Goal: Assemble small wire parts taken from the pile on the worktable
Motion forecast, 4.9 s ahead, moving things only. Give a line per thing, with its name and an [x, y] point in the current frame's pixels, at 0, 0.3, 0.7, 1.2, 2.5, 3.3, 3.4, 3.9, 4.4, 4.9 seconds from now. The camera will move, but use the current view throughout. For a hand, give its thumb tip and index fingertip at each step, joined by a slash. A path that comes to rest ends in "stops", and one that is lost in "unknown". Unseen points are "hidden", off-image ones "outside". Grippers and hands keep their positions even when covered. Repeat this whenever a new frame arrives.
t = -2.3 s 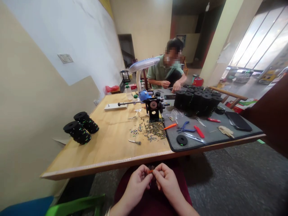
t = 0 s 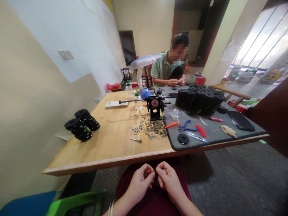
wire bundle with orange stem: [148, 171] [148, 171] [147, 172] [143, 168] hidden hidden hidden hidden [126, 158] [126, 158]
wire bundle with white stem: [136, 140] [136, 140] [136, 140] [136, 140] [136, 140] [136, 140] [136, 140] [139, 141] [147, 168] [152, 176]
left hand: [157, 172]/[154, 175] [156, 172]/[154, 175] [155, 171]/[154, 173] [151, 164]/[150, 166] [152, 167]/[152, 172] [144, 159]/[144, 163] [135, 151]/[137, 152] [136, 141]/[140, 140] [151, 161]/[147, 162] [157, 171]/[151, 173]
right hand: [156, 166]/[158, 171] [158, 164]/[160, 171] [155, 168]/[156, 173] [157, 179]/[158, 181] [152, 171]/[152, 169] [151, 168]/[155, 175] [153, 166]/[157, 173] [156, 163]/[158, 170] [159, 165]/[161, 170] [155, 166]/[157, 172]

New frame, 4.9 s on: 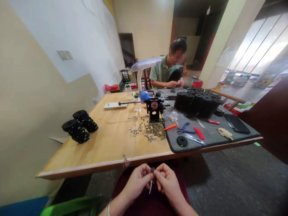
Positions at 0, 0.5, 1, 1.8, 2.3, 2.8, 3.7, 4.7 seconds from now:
wire bundle with white stem: [152, 178] [152, 178] [150, 177] [150, 178] [150, 175] [151, 175] [149, 175] [144, 171]
left hand: [157, 173]/[150, 175] [157, 174]/[151, 176] [155, 173]/[152, 173] [155, 173]/[152, 174] [154, 174]/[152, 176] [156, 177]/[154, 178] [156, 177]/[155, 180] [152, 173]/[152, 171]
right hand: [154, 169]/[156, 174] [153, 170]/[157, 175] [154, 171]/[157, 178] [151, 179]/[156, 185] [153, 173]/[156, 179] [158, 168]/[160, 175] [157, 168]/[159, 175] [160, 173]/[162, 176]

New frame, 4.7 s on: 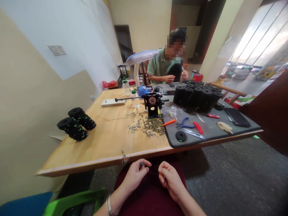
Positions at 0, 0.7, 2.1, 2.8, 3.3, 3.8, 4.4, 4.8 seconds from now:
wire bundle with white stem: [142, 166] [144, 166] [149, 172] [152, 175] [152, 174] [151, 171] stops
left hand: [151, 168]/[151, 166] [154, 165]/[153, 170] [154, 168]/[149, 167] [158, 171]/[151, 172] [158, 171]/[151, 172] [157, 166]/[154, 168] [155, 164]/[152, 166] [155, 164]/[152, 166]
right hand: [158, 168]/[161, 171] [154, 164]/[153, 167] [157, 165]/[159, 169] [154, 164]/[157, 170] [154, 165]/[156, 170] [156, 162]/[158, 168] [157, 164]/[160, 170] [157, 163]/[160, 170]

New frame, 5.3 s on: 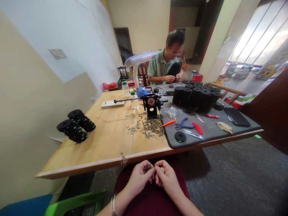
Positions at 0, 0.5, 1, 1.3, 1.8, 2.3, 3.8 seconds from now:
left hand: [157, 168]/[154, 171] [156, 167]/[153, 170] [157, 171]/[155, 172] [156, 175]/[155, 176] [155, 174]/[154, 175] [154, 172]/[154, 173] [154, 173]/[157, 166]
right hand: [155, 165]/[156, 168] [158, 162]/[160, 167] [158, 163]/[160, 168] [157, 164]/[160, 168] [158, 163]/[160, 168] [158, 163]/[160, 168] [158, 172]/[161, 175]

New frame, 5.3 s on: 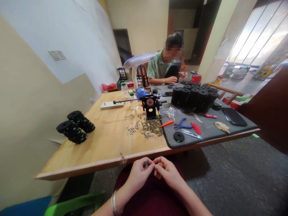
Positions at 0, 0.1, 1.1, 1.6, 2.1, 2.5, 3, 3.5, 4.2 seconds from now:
wire bundle with orange stem: [122, 160] [122, 160] [120, 142] stops
wire bundle with white stem: [146, 165] [145, 164] [119, 146] [109, 139] [106, 142] stops
left hand: [155, 164]/[155, 168] [154, 164]/[154, 168] [118, 143]/[118, 143] [110, 140]/[110, 136] [151, 164]/[150, 162] [153, 162]/[151, 166] [156, 163]/[155, 162] [156, 144]/[157, 145] [159, 132]/[159, 135]
right hand: [153, 164]/[153, 165] [153, 165]/[153, 167] [157, 163]/[161, 168] [159, 160]/[161, 165] [155, 163]/[157, 168] [153, 167]/[156, 173] [157, 163]/[159, 168] [160, 162]/[161, 167] [175, 160]/[175, 163]

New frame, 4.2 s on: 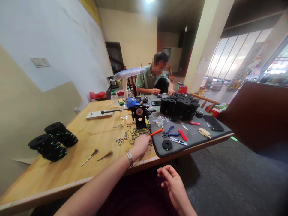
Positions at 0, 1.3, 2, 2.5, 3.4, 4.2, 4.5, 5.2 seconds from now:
left hand: [148, 142]/[149, 144] [140, 179]/[140, 178] [140, 179]/[139, 178] [140, 179]/[139, 178] stops
right hand: [163, 169]/[163, 172] [140, 189]/[142, 194] [139, 189]/[141, 194] [138, 189]/[140, 194] [138, 187]/[140, 194] [138, 187]/[140, 193] [138, 187]/[140, 193] [138, 183]/[141, 190]

